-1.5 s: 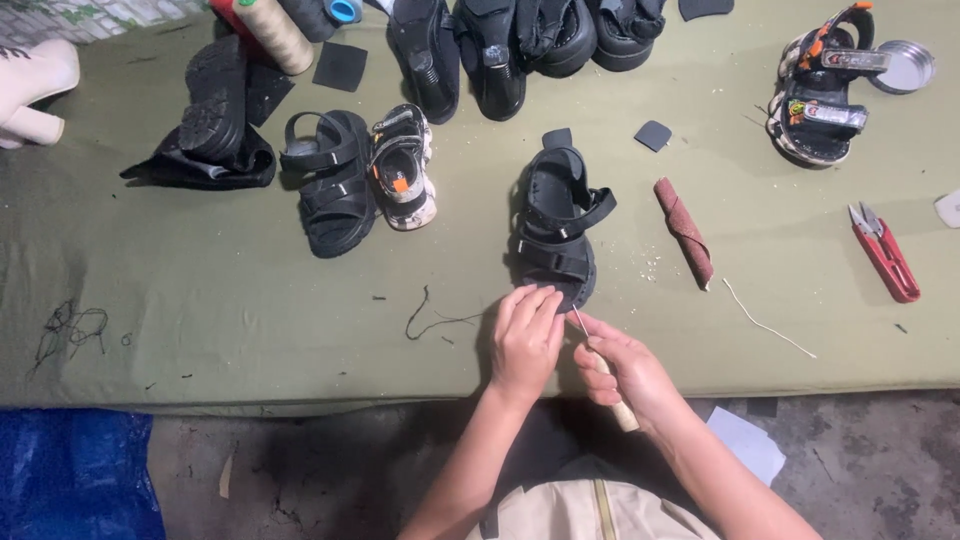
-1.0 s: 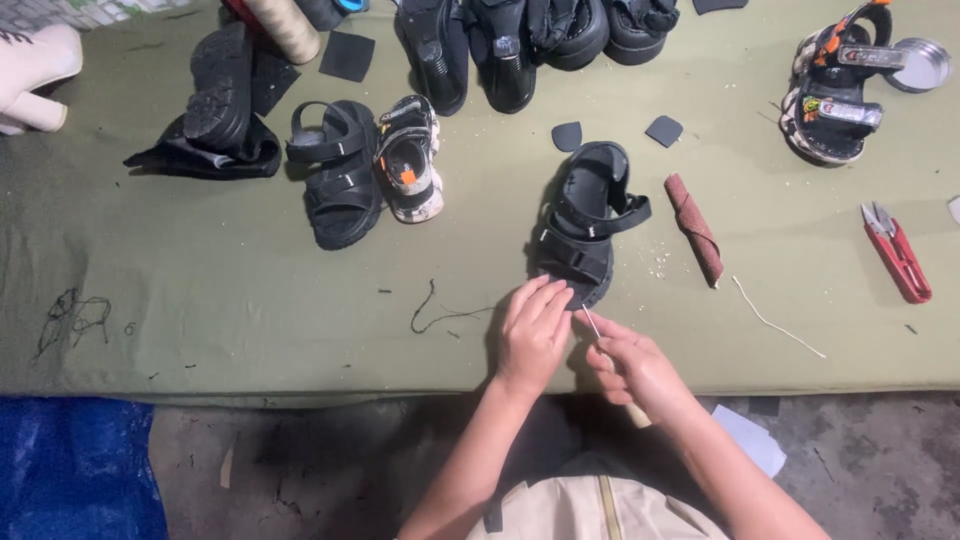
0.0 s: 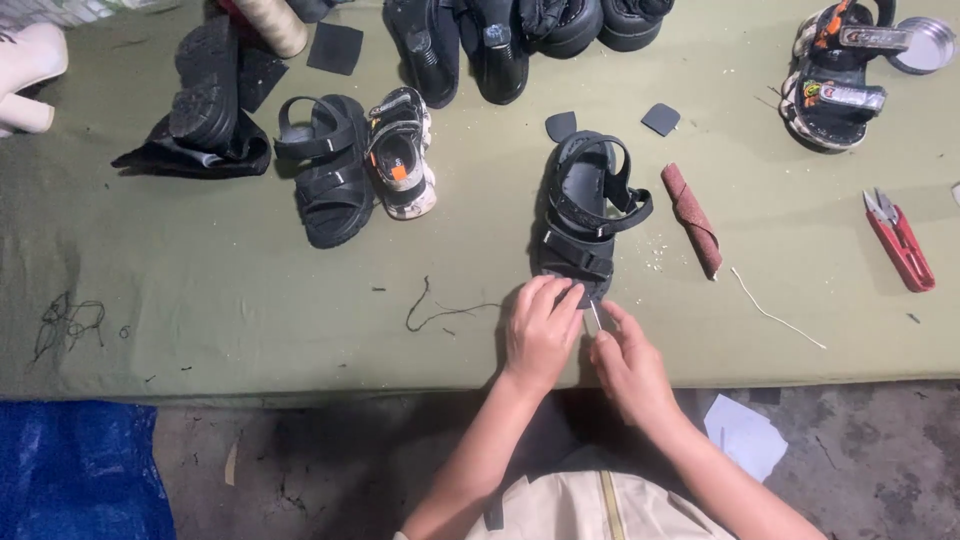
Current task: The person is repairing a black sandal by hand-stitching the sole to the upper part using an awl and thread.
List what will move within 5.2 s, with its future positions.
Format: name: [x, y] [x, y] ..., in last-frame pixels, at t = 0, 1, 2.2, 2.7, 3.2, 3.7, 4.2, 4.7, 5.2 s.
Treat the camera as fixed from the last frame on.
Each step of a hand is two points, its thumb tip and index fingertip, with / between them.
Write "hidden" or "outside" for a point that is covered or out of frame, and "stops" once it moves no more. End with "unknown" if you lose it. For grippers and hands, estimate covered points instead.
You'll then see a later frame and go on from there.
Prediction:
black strap sandal: [582, 220] [586, 220] [585, 217] [587, 218] [584, 214] [579, 194] [577, 182] [569, 160] [378, 159]
wooden-handled awl: [610, 357] [656, 362] [628, 361] [622, 357] [626, 351] [631, 315] [646, 308] [706, 274] [697, 265]
left hand: [578, 304]/[580, 285] [568, 298]/[572, 281] [575, 295]/[582, 284] [576, 294]/[581, 284] [579, 287]/[584, 277] [570, 262]/[580, 250] [561, 247]/[569, 234] [537, 224]/[550, 214] [353, 264]/[353, 241]
right hand: [603, 335]/[602, 306] [649, 335]/[647, 283] [615, 342]/[601, 323] [610, 338]/[598, 317] [602, 356]/[608, 320] [615, 314]/[613, 288] [634, 317]/[622, 290] [692, 285]/[694, 254] [683, 275]/[686, 244]

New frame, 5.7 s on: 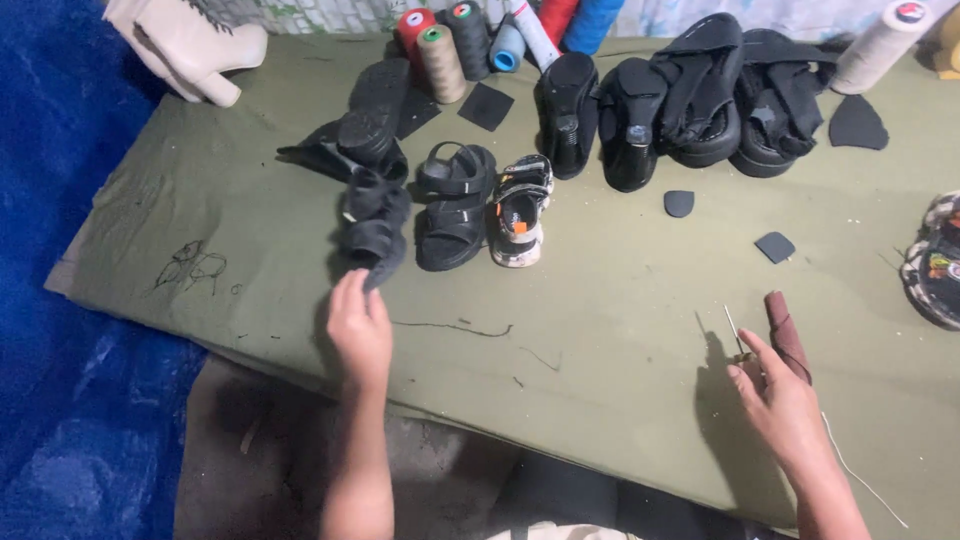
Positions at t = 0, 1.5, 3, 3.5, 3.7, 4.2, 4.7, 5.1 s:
black strap sandal: [375, 225] [412, 251] stops
wooden-handled awl: [749, 364] [733, 346] [748, 340] [749, 321] [723, 304] [726, 282] [748, 295] [746, 296]
worn black heel tip: [567, 125] [567, 125] [567, 125] [567, 125] [567, 125] [571, 127] [622, 189] [669, 247]
length of black thread: [454, 327] [461, 332] hidden hidden hidden [570, 205] stops
left hand: [368, 289]/[363, 272] [395, 337]/[398, 331] [399, 315]/[395, 304] [448, 264]/[445, 247] [562, 199]/[567, 185] [579, 143]/[573, 126] [654, 170]/[655, 159] [665, 240]/[679, 213]
right hand: [736, 374]/[738, 339] [739, 362]/[732, 326] [732, 329]/[740, 360] [751, 324]/[789, 300] [702, 325]/[713, 287] [721, 303]/[728, 271] [743, 304]/[738, 285] [736, 312]/[747, 272]

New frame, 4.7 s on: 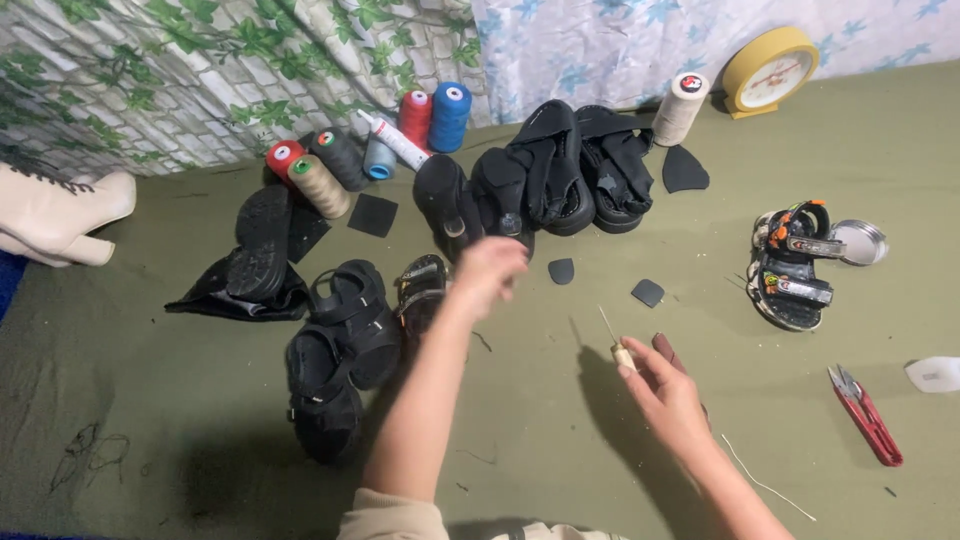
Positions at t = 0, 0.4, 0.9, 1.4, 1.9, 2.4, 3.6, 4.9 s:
wooden-handled awl: [626, 360] [616, 373] [617, 402] [637, 373] [651, 365] [702, 313] [731, 310] [731, 310]
black high-heeled shoe: [447, 206] [447, 206] [447, 206] [447, 206] [447, 206] [447, 206] [445, 197] [495, 279]
worn black heel tip: [505, 276] [558, 322] [573, 339] [582, 383] hidden hidden [607, 345] [607, 345]
small rounded black rubber heel pad: [561, 270] [561, 270] [561, 270] [561, 270] [561, 270] [561, 270] [580, 273] hidden
left hand: [524, 263]/[524, 249] [552, 317]/[559, 287] [568, 334]/[565, 299] [583, 367]/[592, 343] [575, 409]/[584, 374] [611, 360]/[621, 353] [476, 229]/[437, 206] [466, 320]/[442, 286]
right hand: [624, 369]/[619, 347] [615, 389]/[615, 348] [616, 424]/[615, 384] [640, 387]/[632, 360] [652, 378]/[649, 350] [684, 315]/[681, 294] [584, 286]/[592, 277] [568, 358]/[568, 318]

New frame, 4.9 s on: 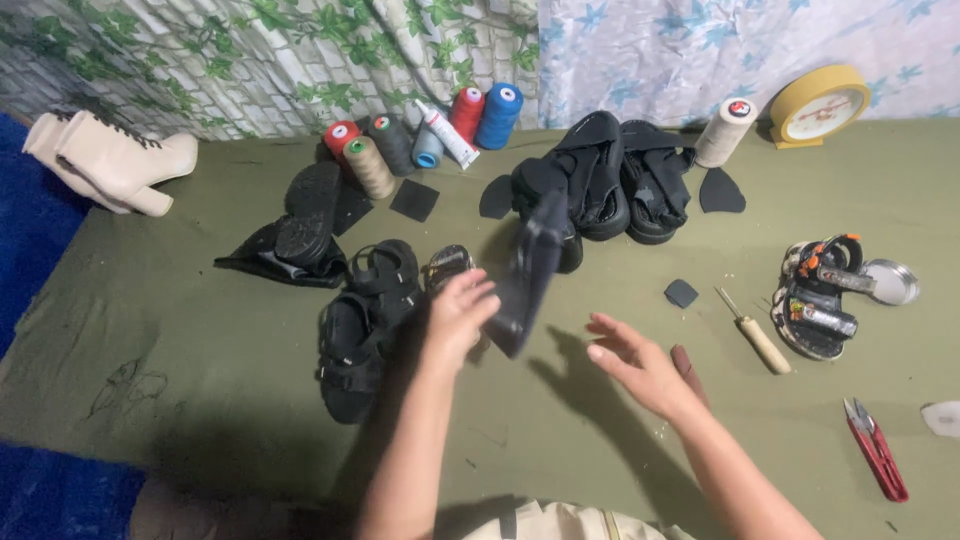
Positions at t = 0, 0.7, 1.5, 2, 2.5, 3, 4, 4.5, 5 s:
wooden-handled awl: [756, 333] [756, 333] [756, 333] [756, 333] [756, 333] [740, 324] [648, 349] [643, 340] [668, 375]
black high-heeled shoe: [528, 273] [582, 365] [581, 373] stops
black rubber half-sole piece: [497, 197] [497, 197] [497, 197] [497, 197] [504, 183] [529, 295] hidden hidden hidden
left hand: [499, 306]/[479, 272] [586, 452]/[589, 411] [587, 450]/[581, 412] [519, 263]/[516, 235] [502, 200]/[492, 176] [520, 291]/[527, 261] [570, 380]/[552, 332] [596, 371]/[550, 314] [603, 370]/[556, 306]
right hand: [591, 353]/[595, 318] [588, 404]/[585, 390] [656, 389]/[663, 369] [711, 370]/[729, 352] [744, 362]/[757, 351] [739, 342]/[752, 316] [620, 332]/[611, 316] [615, 323]/[609, 316] [649, 356]/[645, 339]

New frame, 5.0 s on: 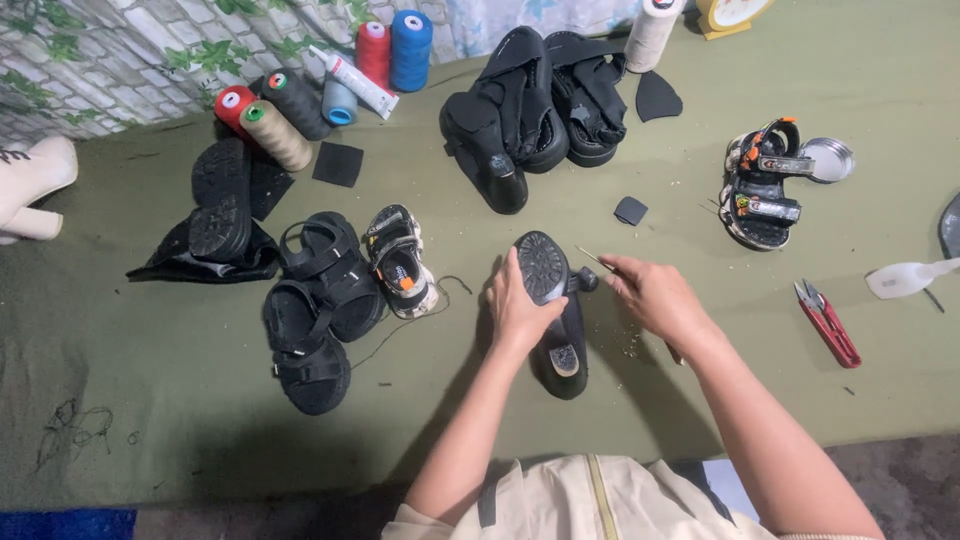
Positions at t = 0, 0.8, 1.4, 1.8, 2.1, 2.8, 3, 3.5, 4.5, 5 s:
wooden-handled awl: [630, 293] [623, 319] [627, 323] [638, 324] [638, 329] [647, 338] [638, 319] [640, 330] [601, 341] [597, 360]
black high-heeled shoe: [550, 312] [563, 300] [562, 306] [562, 305] [549, 299] [553, 302] [552, 304] [554, 300] [558, 298] [548, 290]
left hand: [566, 301]/[508, 246] [552, 322]/[516, 278] [538, 313]/[534, 280] [537, 311]/[538, 281] [527, 300]/[530, 271] [531, 307]/[533, 279] [531, 305]/[534, 278] [529, 306]/[527, 287] [532, 312]/[536, 284] [521, 302]/[520, 278]
right hand: [609, 278]/[603, 261] [599, 317]/[611, 270] [616, 331]/[609, 286] [633, 332]/[588, 302] [637, 342]/[597, 306] [643, 349]/[606, 315] [627, 327]/[590, 303] [641, 338]/[595, 319] [621, 342]/[566, 315] [606, 378]/[564, 340]

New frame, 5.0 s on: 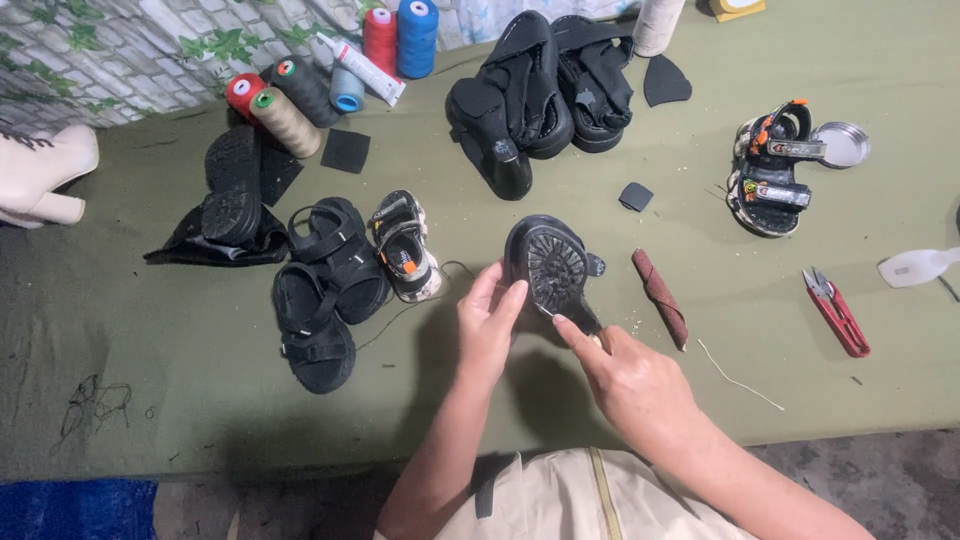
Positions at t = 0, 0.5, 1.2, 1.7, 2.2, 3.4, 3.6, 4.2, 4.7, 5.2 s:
wooden-handled awl: [595, 342] [599, 344] [613, 334] [635, 324] [656, 298] [656, 296] [652, 295] [638, 314] [621, 311] [617, 332]
left hand: [521, 284]/[521, 260] [522, 285]/[500, 249] [520, 285]/[501, 248] [520, 286]/[504, 251] [521, 290]/[510, 254] [524, 290]/[512, 254] [527, 290]/[511, 254] [527, 286]/[510, 251] [534, 293]/[518, 256] [528, 287]/[510, 252]
right hand: [606, 361]/[563, 322] [622, 367]/[571, 327] [623, 345]/[587, 328] [629, 332]/[593, 315] [660, 309]/[630, 300] [666, 306]/[622, 290] [661, 304]/[616, 288] [639, 317]/[597, 301] [613, 319]/[585, 305] [610, 341]/[580, 324]

